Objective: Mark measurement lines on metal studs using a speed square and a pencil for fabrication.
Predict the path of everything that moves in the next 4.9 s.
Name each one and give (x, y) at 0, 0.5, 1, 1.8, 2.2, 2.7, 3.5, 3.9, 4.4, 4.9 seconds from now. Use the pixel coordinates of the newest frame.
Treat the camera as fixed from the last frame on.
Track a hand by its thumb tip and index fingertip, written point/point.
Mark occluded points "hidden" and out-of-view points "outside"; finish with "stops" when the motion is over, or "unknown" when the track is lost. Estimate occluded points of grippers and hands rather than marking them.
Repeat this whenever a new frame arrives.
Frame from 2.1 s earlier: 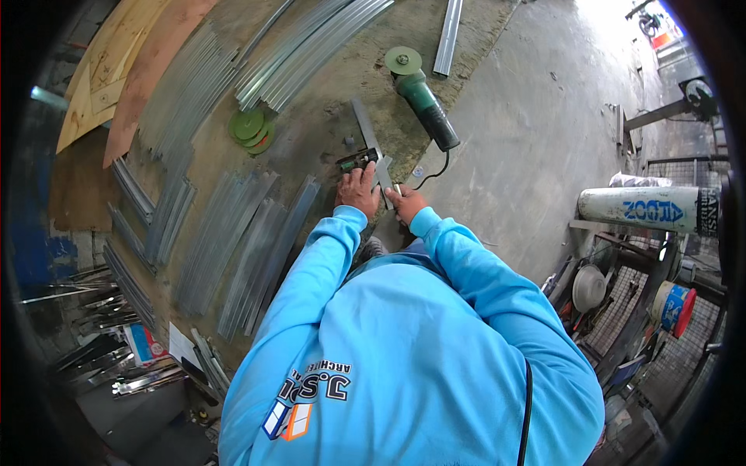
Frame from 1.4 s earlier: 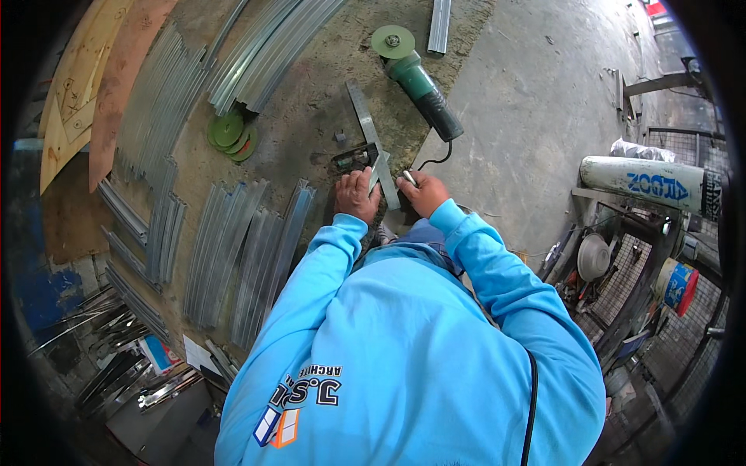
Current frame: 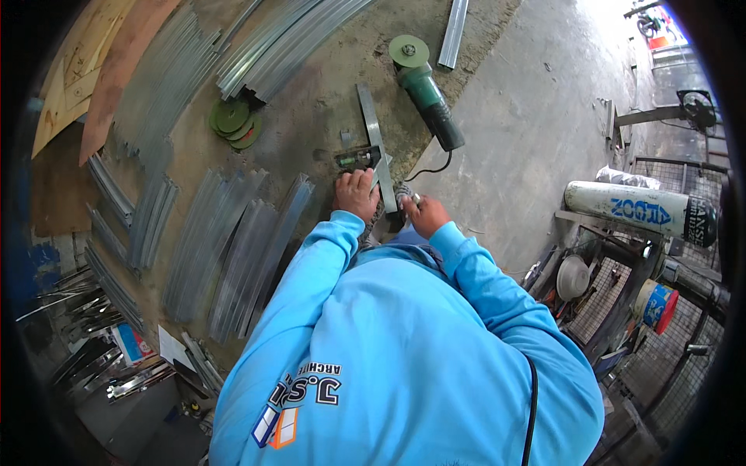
combination square with steel blade: (377, 151) (406, 143) (396, 149) (372, 130) (364, 136) (392, 164) (380, 181) (379, 181) (388, 185) (380, 178)
white marker pen: (416, 199) (443, 178) hidden hidden hidden hidden (406, 181) (408, 180) (412, 166) (416, 148)
galvanized metal stud: (371, 190) (349, 207) (340, 221) (320, 226) (314, 230) (328, 243) stops
left hand: (375, 191)/(371, 173) (359, 203)/(354, 188) (397, 198)/(386, 166) (378, 177)/(362, 155) (374, 180)/(360, 157) (389, 200)/(379, 171) (379, 209)/(374, 178) (384, 214)/(380, 181) stops
right hand: (401, 200)/(406, 210) (432, 180)/(431, 179) (449, 169)/(439, 163) (377, 158)/(362, 166) (353, 186)/(338, 199) (412, 165)/(400, 159) (398, 187)/(404, 185) (399, 186)/(406, 186) (405, 191)/(412, 193) (400, 150)/(405, 146)

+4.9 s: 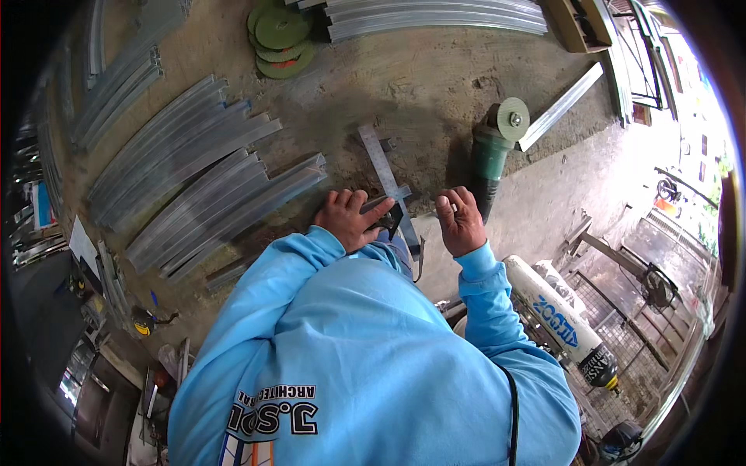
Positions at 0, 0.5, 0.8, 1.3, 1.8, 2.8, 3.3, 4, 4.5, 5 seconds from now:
combination square with steel blade: (392, 196) (393, 194) (394, 191) (419, 184) (382, 201) (392, 183) (383, 193) (385, 203) (374, 213) (378, 214)
white marker pen: (452, 207) (423, 203) hidden hidden hidden hidden hidden (416, 203) (418, 218) (425, 207)
galvanized metal stud: (305, 234) (303, 232) (302, 231) (340, 192) (346, 222) (336, 192) (299, 224) (294, 233) (283, 243) (284, 243)
left hand: (374, 233)/(394, 203) (374, 225)/(395, 199) (373, 221)/(389, 194) (347, 199)/(353, 180) (365, 213)/(376, 214) (357, 194)/(344, 179) (367, 208)/(355, 190) (367, 206)/(346, 192) (359, 219)/(346, 202) (359, 218)/(355, 200)
right hand: (438, 200)/(441, 194) (413, 201)/(415, 194) (417, 216)/(420, 209) (436, 210)/(436, 207) (408, 214)/(417, 200) (412, 201)/(405, 183) (418, 208)/(411, 196) (414, 212)/(416, 201) (414, 226)/(418, 220) (417, 218)/(427, 215)

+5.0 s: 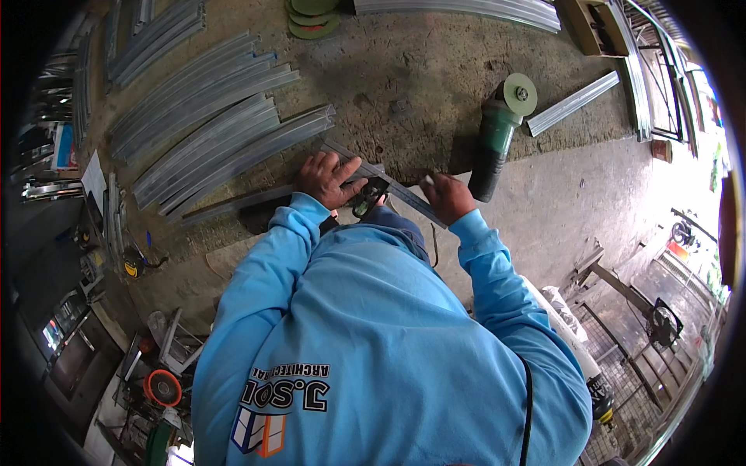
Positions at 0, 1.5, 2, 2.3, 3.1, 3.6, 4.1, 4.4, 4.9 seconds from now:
combination square with steel blade: (380, 178) (377, 173) (388, 172) (455, 106) (453, 97) stops
white marker pen: (429, 182) (382, 157) (432, 191) (462, 145) hidden hidden hidden hidden hidden
galvanized metal stud: (282, 192) (271, 192) (278, 191) (283, 189) (250, 167) (263, 180) (263, 181) (262, 181) (242, 183)
bunch of galvanized metal studs: (245, 157) (245, 157) (245, 157) (245, 157) (220, 187) (230, 198) (216, 203) (211, 204) (182, 217)
left hand: (361, 181)/(359, 160) (365, 178)/(356, 159) (356, 183)/(348, 155) (295, 194)/(293, 180) (251, 178)/(234, 157) (260, 195)/(245, 162) (258, 196)/(234, 153) (255, 200)/(236, 161) (214, 163)/(205, 147)
right hand: (420, 191)/(430, 191) (377, 165)/(377, 158) (425, 196)/(433, 196) (452, 145)/(454, 154) (433, 129)/(453, 141) stops

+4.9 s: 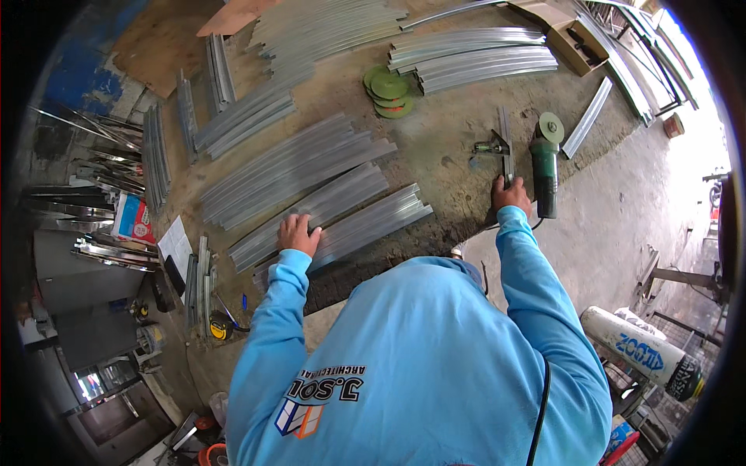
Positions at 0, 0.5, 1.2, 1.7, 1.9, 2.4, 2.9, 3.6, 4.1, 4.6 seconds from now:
combination square with steel blade: (505, 148) (503, 149) (499, 162) (421, 219) (425, 224) (426, 234) (431, 237) stops
white marker pen: hidden hidden hidden (445, 250) (450, 257) (455, 258) (462, 264) (470, 258) (458, 228) (441, 208)
galvanized metal stud: (312, 227) (313, 224) (334, 236) (346, 224) (345, 224) (350, 224) (349, 223) (348, 221) stops
left hand: (318, 231)/(308, 216) (318, 228)/(310, 219) (351, 241)/(366, 225) (401, 239)/(406, 212) (407, 233)/(407, 208) (416, 234)/(414, 215) (422, 234)/(411, 214) stops
right hand: (501, 178)/(515, 185) (500, 179)/(513, 186) (498, 196)/(510, 202) (436, 256)/(450, 252) (440, 263)/(454, 260) (444, 266)/(454, 260) (450, 268)/(461, 264) (458, 263)/(470, 262) (447, 226)/(448, 223) (431, 214)/(435, 211)

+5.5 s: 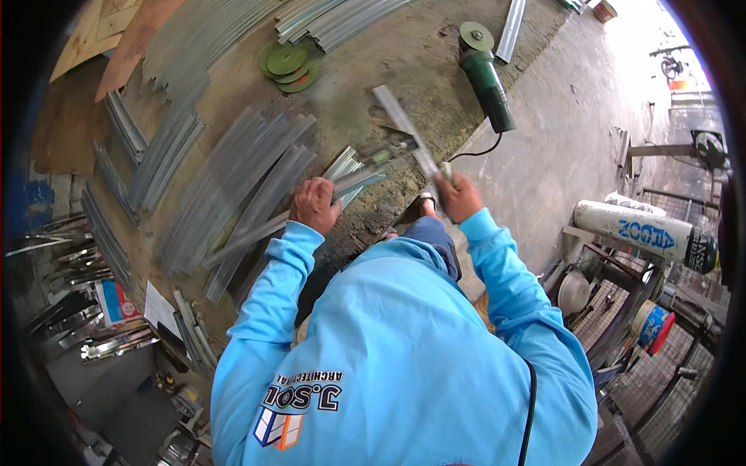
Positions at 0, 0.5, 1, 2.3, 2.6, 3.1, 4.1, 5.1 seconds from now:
combination square with steel blade: (413, 140) (357, 159) (362, 163) (424, 120) (393, 183) (372, 172) (378, 156) (374, 157)
white marker pen: (446, 172) (381, 194) (418, 181) (455, 169) (436, 187) (386, 209) (399, 198) (391, 167)
galvanized metal stud: (294, 216) (293, 216) (293, 216) (293, 219) (281, 234) (281, 234) (290, 224) hidden
left hand: (340, 201)/(331, 187) (348, 189)/(348, 162) (348, 188)/(359, 164) (343, 202)/(333, 183) (373, 201)/(363, 164) (353, 164)/(348, 151) (354, 193)/(366, 167) (351, 195)/(363, 168)
right hand: (436, 176)/(437, 184) (373, 197)/(379, 202) (408, 172)/(408, 178) (449, 169)/(442, 160) (417, 191)/(404, 195) (368, 215)/(369, 214) (385, 194)/(388, 209) (379, 162)/(388, 160)

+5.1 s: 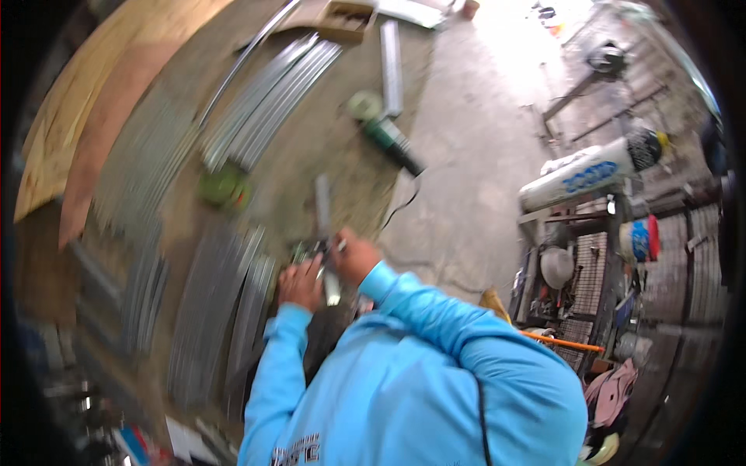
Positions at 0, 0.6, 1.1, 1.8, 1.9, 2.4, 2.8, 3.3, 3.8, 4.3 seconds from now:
combination square with steel blade: (325, 242) (325, 236) (358, 203) (349, 212) (349, 219) (359, 212) (351, 220) (322, 243) (309, 235) (311, 233)
white marker pen: (342, 245) (334, 265) (351, 259) (384, 248) (383, 250) (390, 247) (384, 252) (349, 267) (337, 259) (360, 237)
galvanized metal stud: hidden (285, 303) (281, 319) (295, 325) (295, 325) hidden hidden hidden hidden hidden
galvanized metal stud: hidden hidden hidden (258, 334) (259, 333) (295, 348) (278, 334) (292, 328) (295, 301) (298, 296)
left hand: (319, 281)/(320, 255) (319, 275)/(319, 251) (295, 322)/(283, 313) (266, 329)/(250, 328) (265, 330)/(251, 328) (311, 336)/(298, 328) (285, 328)/(272, 319) (314, 304)/(297, 290) (319, 271)/(308, 246) (320, 271)/(311, 245)
right hand: (330, 245)/(337, 240) (324, 269)/(336, 277) (371, 250)/(369, 244) (368, 252)/(364, 253) (369, 255)/(366, 254) (375, 249)/(374, 250) (372, 255)/(371, 257) (338, 270)/(338, 268) (326, 261)/(332, 264) (353, 230)/(351, 236)

